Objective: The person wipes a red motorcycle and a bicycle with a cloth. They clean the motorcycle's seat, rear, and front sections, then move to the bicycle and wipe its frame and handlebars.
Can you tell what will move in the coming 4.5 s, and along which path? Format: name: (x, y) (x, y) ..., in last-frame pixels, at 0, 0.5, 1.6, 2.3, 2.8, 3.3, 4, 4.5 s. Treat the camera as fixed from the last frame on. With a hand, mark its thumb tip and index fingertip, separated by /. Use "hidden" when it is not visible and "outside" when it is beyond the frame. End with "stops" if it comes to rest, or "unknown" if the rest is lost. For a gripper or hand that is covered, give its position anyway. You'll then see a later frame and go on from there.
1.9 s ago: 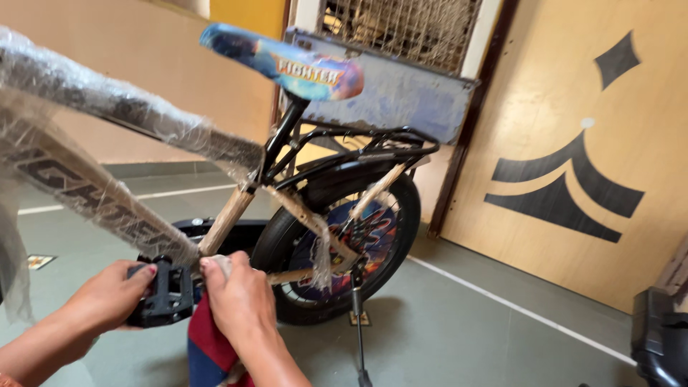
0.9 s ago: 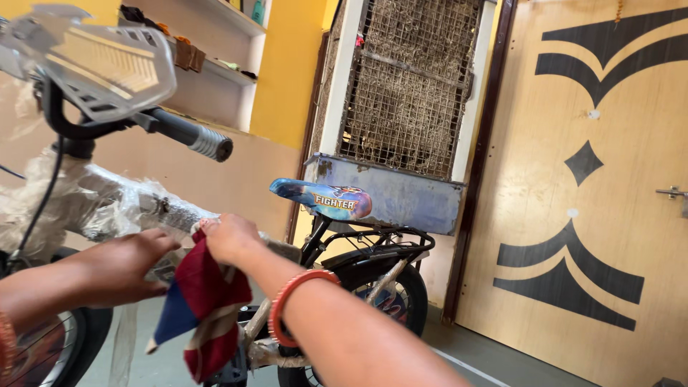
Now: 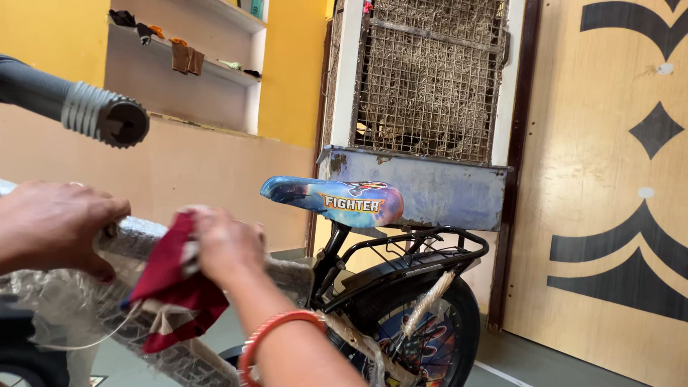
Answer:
red, blue and beige cloth: (175, 285) (156, 288) (114, 316) (223, 304) (283, 313) (154, 308) (165, 308) (140, 270)
left hand: (107, 285)/(105, 231) (127, 282)/(115, 232) (123, 291)/(109, 248) (132, 291)/(122, 245) (133, 283)/(130, 238) (117, 281)/(107, 244) (122, 261)/(133, 227) (86, 275)/(90, 204)
right hand: (205, 213)/(212, 222) (149, 190)/(182, 199) (133, 194)/(149, 193) (232, 306)/(224, 235) (275, 290)/(286, 259) (141, 284)/(143, 215) (159, 273)/(173, 217) (103, 214)/(114, 192)

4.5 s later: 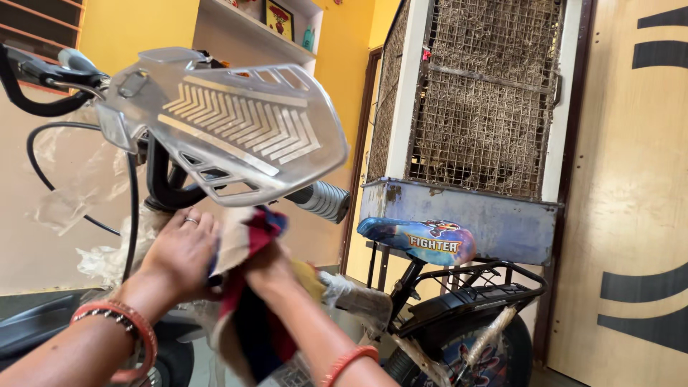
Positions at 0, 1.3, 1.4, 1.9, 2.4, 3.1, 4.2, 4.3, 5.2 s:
red, blue and beige cloth: (253, 290) (359, 348) (368, 359) (371, 373) (380, 374) (366, 379) (365, 382) (366, 383) (317, 344)
left hand: (212, 293)/(215, 234) (333, 346)/(334, 269) (340, 343)/(341, 272) (345, 325)/(337, 301) (346, 324)/(341, 304) (340, 315)/(337, 304) (341, 321)/(338, 309) (341, 321)/(338, 309) (266, 328)/(273, 278)
right hand: (229, 243)/(233, 223) (389, 333)/(370, 286) (380, 333)/(367, 284) (357, 318)/(366, 292) (358, 320)/(376, 295) (352, 318)/(363, 289) (359, 329)/(364, 293) (355, 328)/(365, 294) (317, 316)/(332, 294)

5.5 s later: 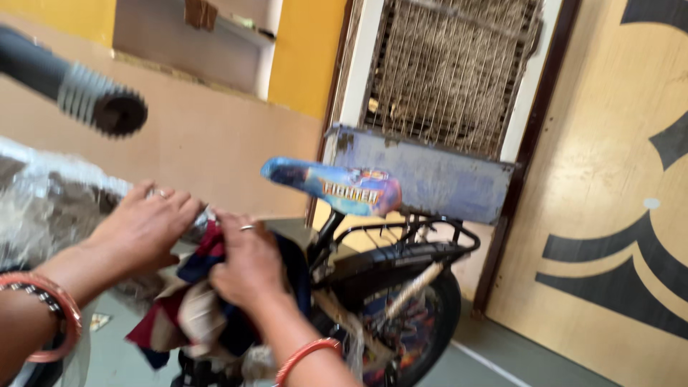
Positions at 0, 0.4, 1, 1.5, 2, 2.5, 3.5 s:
red, blue and beige cloth: (204, 301) (207, 306) (143, 325) (171, 349) (185, 372) outside outside
left hand: (166, 256)/(193, 208) (191, 269)/(185, 256) (100, 321)/(116, 314) (112, 292)/(119, 291) (142, 317)/(151, 321) (189, 373)/outside (208, 339)/(213, 340)
right hand: (224, 261)/(220, 212) (227, 285)/(230, 267) (98, 303)/(149, 260) (130, 289)/(156, 267) (143, 304)/(156, 296) (175, 356)/(196, 334) (229, 336)/(224, 328)

